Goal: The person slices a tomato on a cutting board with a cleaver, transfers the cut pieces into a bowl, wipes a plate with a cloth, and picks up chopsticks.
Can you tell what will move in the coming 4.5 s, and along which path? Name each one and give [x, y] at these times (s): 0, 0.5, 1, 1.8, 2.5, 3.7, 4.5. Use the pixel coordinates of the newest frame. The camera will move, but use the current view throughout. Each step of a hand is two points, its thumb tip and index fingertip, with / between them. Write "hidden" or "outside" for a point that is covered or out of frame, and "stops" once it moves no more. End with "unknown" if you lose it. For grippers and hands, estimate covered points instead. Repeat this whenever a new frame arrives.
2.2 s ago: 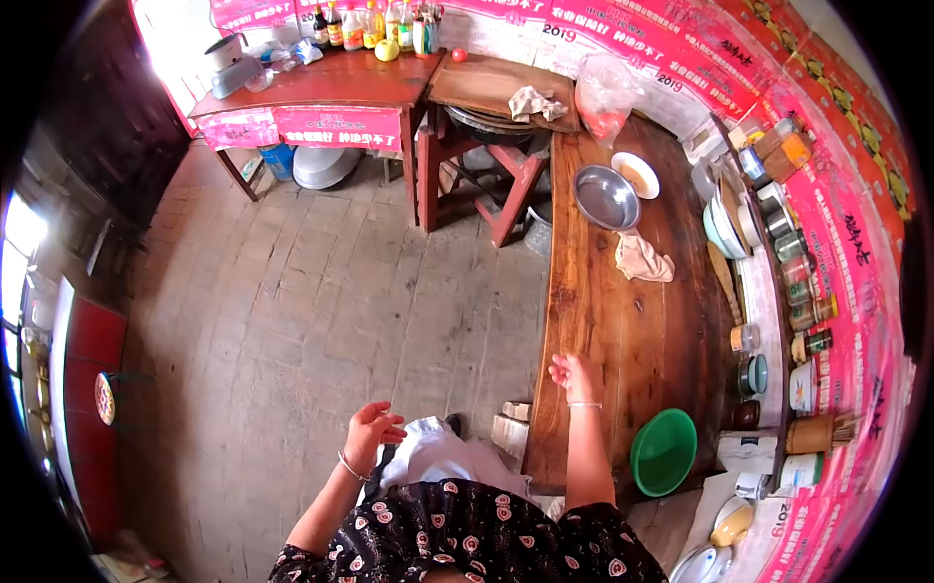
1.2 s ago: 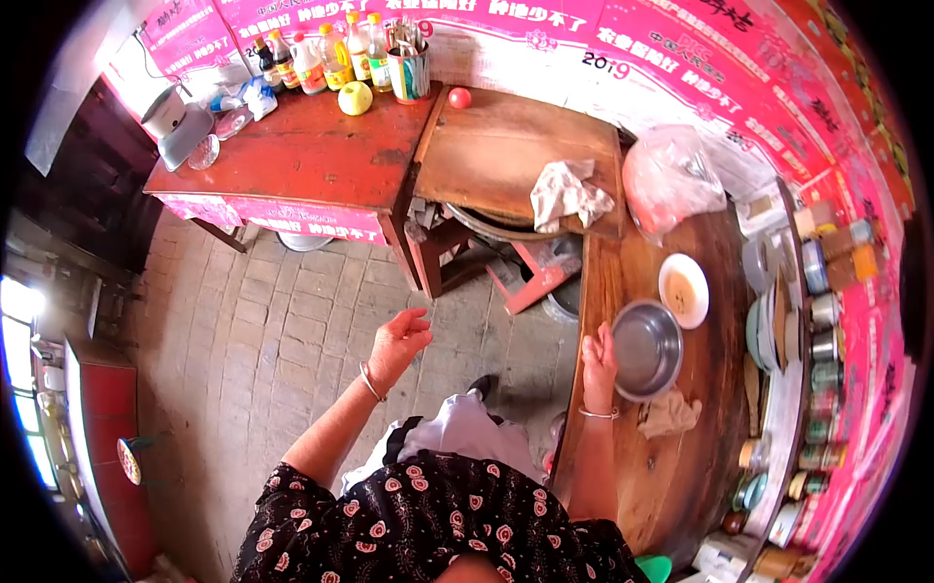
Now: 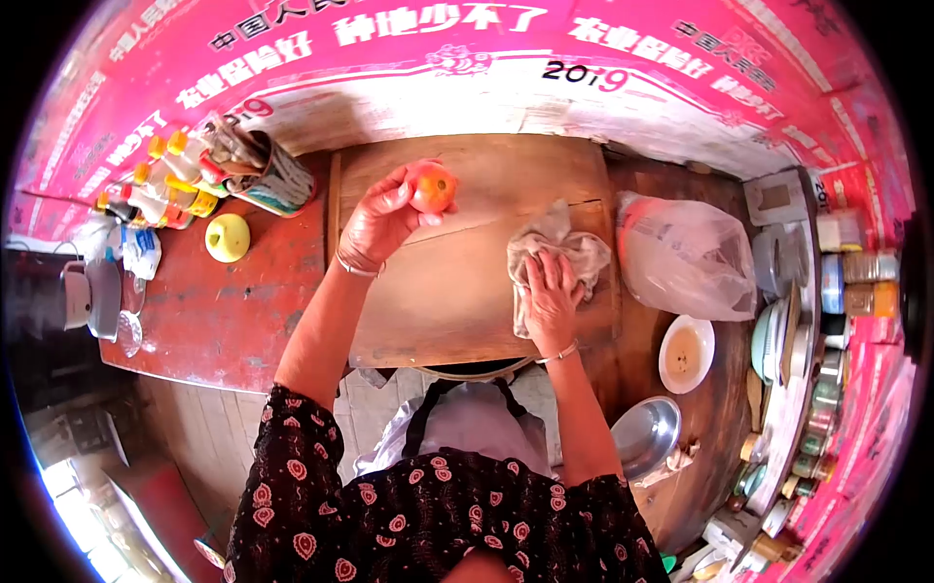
red tomato: [432, 188] [569, 272] [602, 310] [523, 342] [426, 339] stops
steel cleaver with dark handle: hidden hidden hidden [822, 420] [475, 329] [414, 340] [393, 321]
left hand: [408, 185]/[438, 163] [578, 293]/[578, 247] [612, 340]/[609, 292] [538, 354]/[523, 326] [440, 353]/[419, 326] [431, 346]/[416, 329] [432, 347]/[422, 331]
right hand: [524, 293]/[531, 261] [654, 369]/[666, 353] [810, 386]/[804, 378] [808, 424]/[799, 425] [505, 394]/[509, 381] [466, 394]/[470, 384] [451, 369]/[453, 365]

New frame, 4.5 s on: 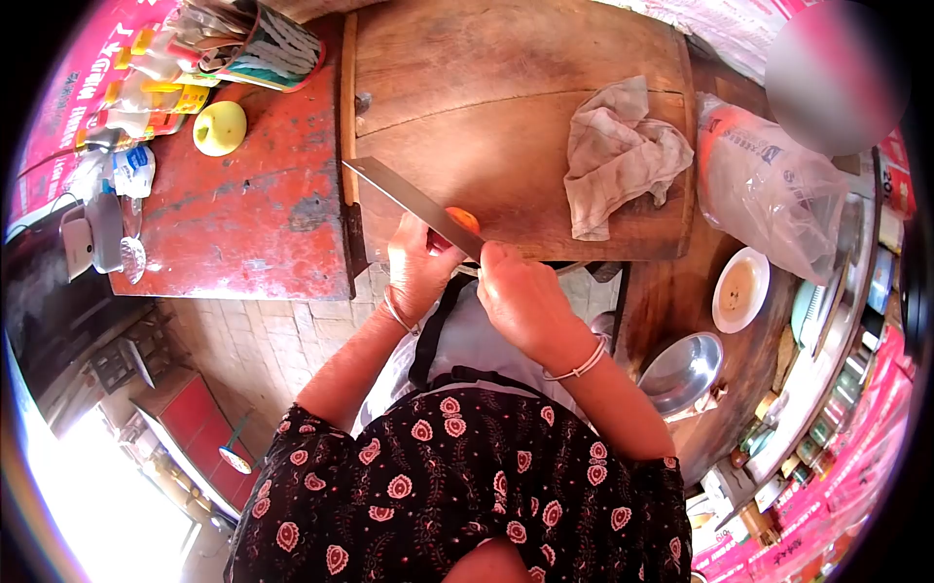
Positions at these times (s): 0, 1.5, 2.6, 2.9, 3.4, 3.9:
red tomato: [455, 229] [458, 224] [420, 229] [429, 232] [478, 236] [437, 212]
steel cleaver with dark handle: [420, 208] [434, 201] [442, 202] [503, 187] [532, 206] [491, 185]
left hand: [470, 242]/[458, 221] [467, 246]/[445, 226] [421, 249]/[418, 199] [423, 249]/[422, 204] [473, 247]/[471, 203] [428, 226]/[442, 189]
right hand: [495, 275]/[497, 270] [491, 258]/[496, 248] [489, 294]/[492, 278] [530, 276]/[539, 266] [548, 274]/[560, 273] [525, 264]/[535, 262]

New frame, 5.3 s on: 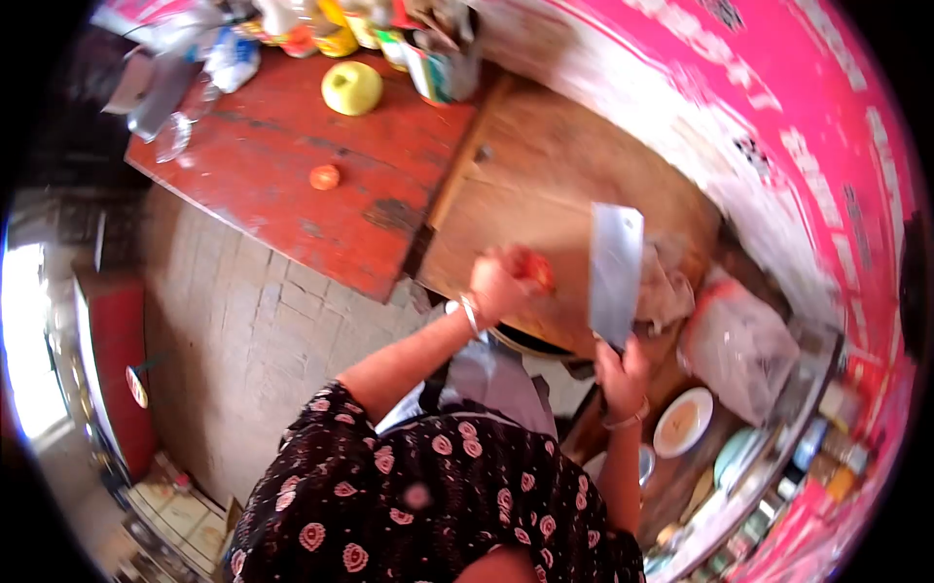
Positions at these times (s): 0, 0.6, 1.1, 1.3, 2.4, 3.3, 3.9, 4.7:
steel cleaver with dark handle: [614, 277] [545, 276] [538, 269] [528, 250] [547, 267] [590, 277] [597, 264] [585, 273]
red tomato half: hidden hidden hidden hidden [516, 276] [534, 267] [541, 274] [542, 277]
left hand: [535, 285]/[526, 255] [525, 282]/[523, 262] [530, 277]/[524, 269] [529, 279]/[523, 270] [516, 284]/[514, 263] [518, 268]/[535, 243] [530, 275]/[547, 259] [535, 280]/[553, 267]
right hand: [603, 345]/[607, 343] [553, 344]/[558, 337] [546, 336]/[556, 335] [540, 311]/[550, 311] [555, 325]/[566, 326] [574, 354]/[576, 358] [580, 339]/[581, 347] [574, 346]/[572, 347]

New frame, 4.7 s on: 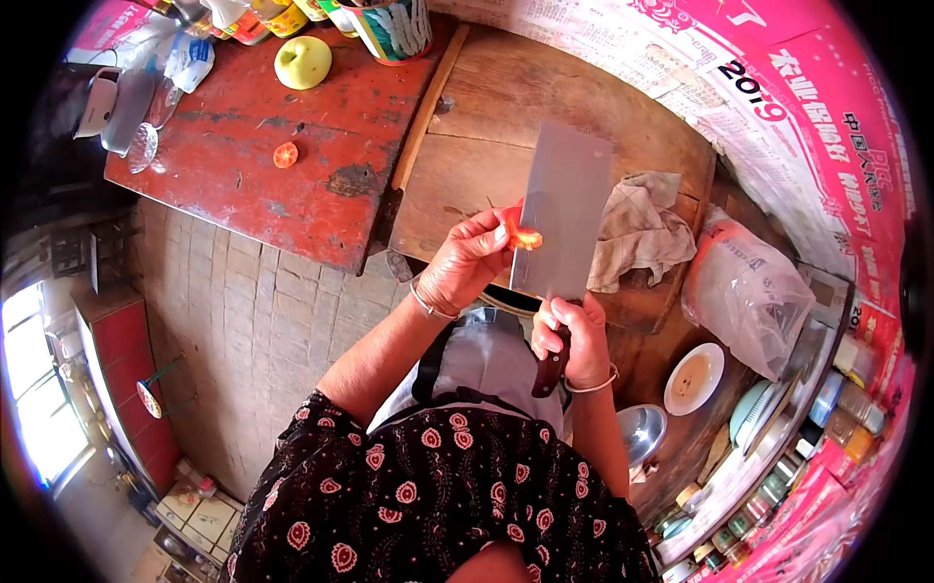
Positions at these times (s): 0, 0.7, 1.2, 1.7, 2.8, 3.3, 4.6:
red tomato: hidden hidden hidden hidden [537, 213] [549, 213] [548, 237]
steel cleaver with dark handle: [562, 216] [537, 202] [570, 184] [529, 181] [607, 245] [620, 251] [604, 232]
red tomato half: [515, 226] [506, 235] [501, 206] [480, 200] stops
left hand: [502, 228]/[524, 212] [496, 231]/[515, 218] [490, 208]/[494, 192] [501, 225]/[493, 198] [538, 243]/[524, 192] [551, 231]/[550, 193] [546, 243]/[558, 214]
right hand: [558, 300]/[555, 301] [552, 277]/[539, 278] [575, 260]/[569, 263] [528, 259]/[529, 264] [591, 309]/[591, 314] [602, 317]/[603, 323] [600, 310]/[599, 317]

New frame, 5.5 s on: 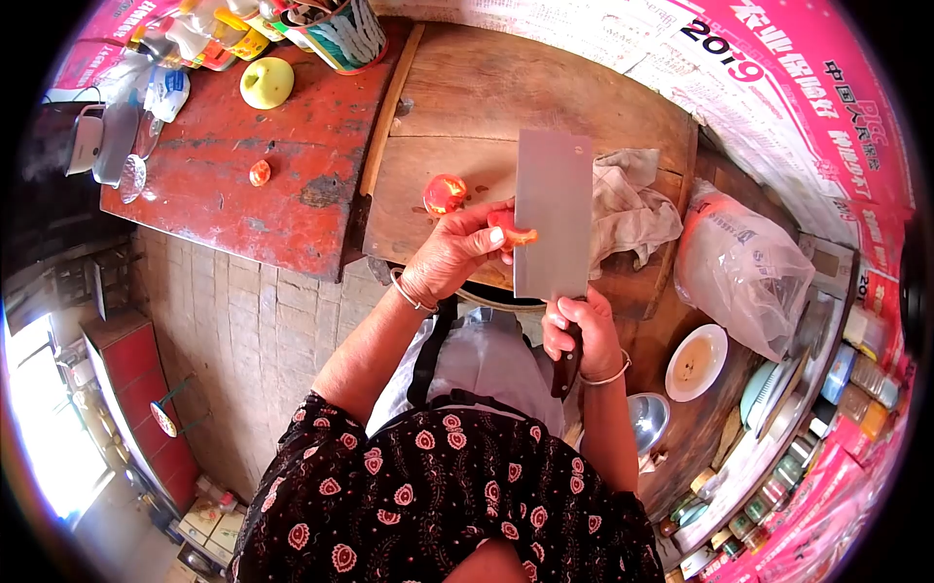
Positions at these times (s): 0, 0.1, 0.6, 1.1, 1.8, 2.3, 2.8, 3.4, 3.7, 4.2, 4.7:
red tomato: [504, 226] [503, 230] [497, 227] [495, 223] [491, 202] [493, 203] [495, 204] [495, 204] [495, 204] [495, 204] [527, 222]
steel cleaver with dark handle: [553, 219] [553, 209] [541, 214] [531, 199] [553, 196] [510, 202] [556, 226] [601, 274] [638, 206] [576, 199] [566, 230]
crumpled grey-beige cloth: [632, 208] [632, 208] [632, 208] [632, 208] [632, 208] [632, 208] [632, 208] [632, 208] [658, 170] [661, 154] [661, 154]
thin tomato core strip: [522, 236] [526, 242] [519, 234] [518, 230] [534, 225] [498, 232] [465, 239] [377, 216] [337, 207] [280, 195] [280, 195]
left hand: [503, 230]/[524, 210] [507, 234]/[528, 215] [499, 232]/[523, 220] [499, 224]/[523, 216] [502, 230]/[489, 194] [487, 238]/[480, 227] [458, 233]/[458, 220] [464, 248]/[462, 242] [367, 200]/[363, 200] [470, 229]/[482, 188] [516, 245]/[531, 215]
right hand: [565, 298]/[564, 307] [563, 292]/[562, 301] [560, 291]/[558, 298] [556, 270]/[550, 280] [559, 267]/[559, 272] [513, 282]/[518, 284] [551, 296]/[553, 296] [616, 330]/[624, 327] [650, 260]/[660, 262] [587, 266]/[597, 263] [577, 299]/[589, 305]

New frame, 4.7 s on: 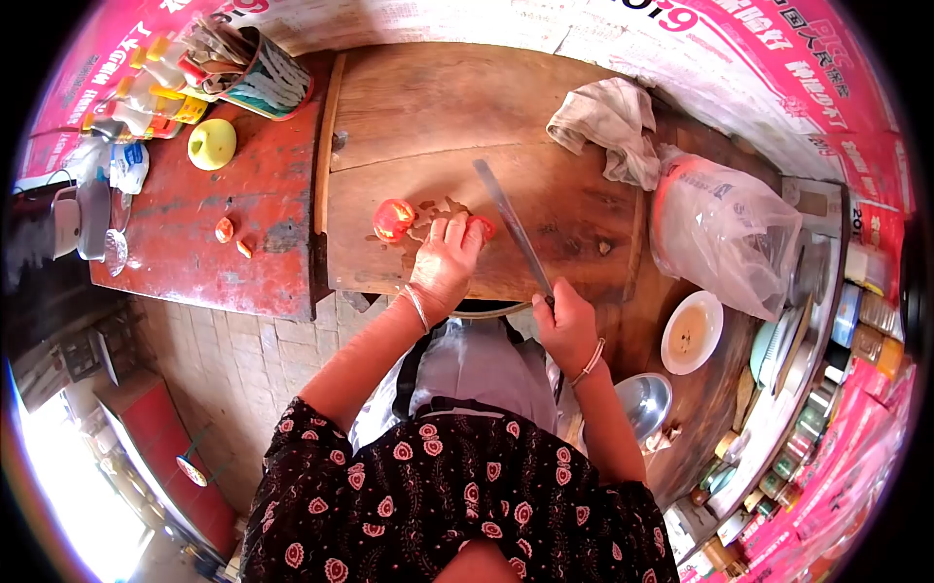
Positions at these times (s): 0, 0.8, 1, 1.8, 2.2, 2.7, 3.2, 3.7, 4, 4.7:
steel cleaver with dark handle: [514, 230] [482, 238] [474, 224] [464, 223] [453, 210] [478, 179] [471, 226] [441, 207] [462, 193] [439, 212]
right hand: [537, 299]/[551, 302] [524, 305]/[531, 297] [514, 288]/[521, 280] [509, 281]/[518, 278] [500, 266]/[508, 261] [505, 248]/[514, 245] [507, 290]/[516, 287] [493, 266]/[498, 260] [507, 259]/[514, 253] [491, 269]/[497, 264]

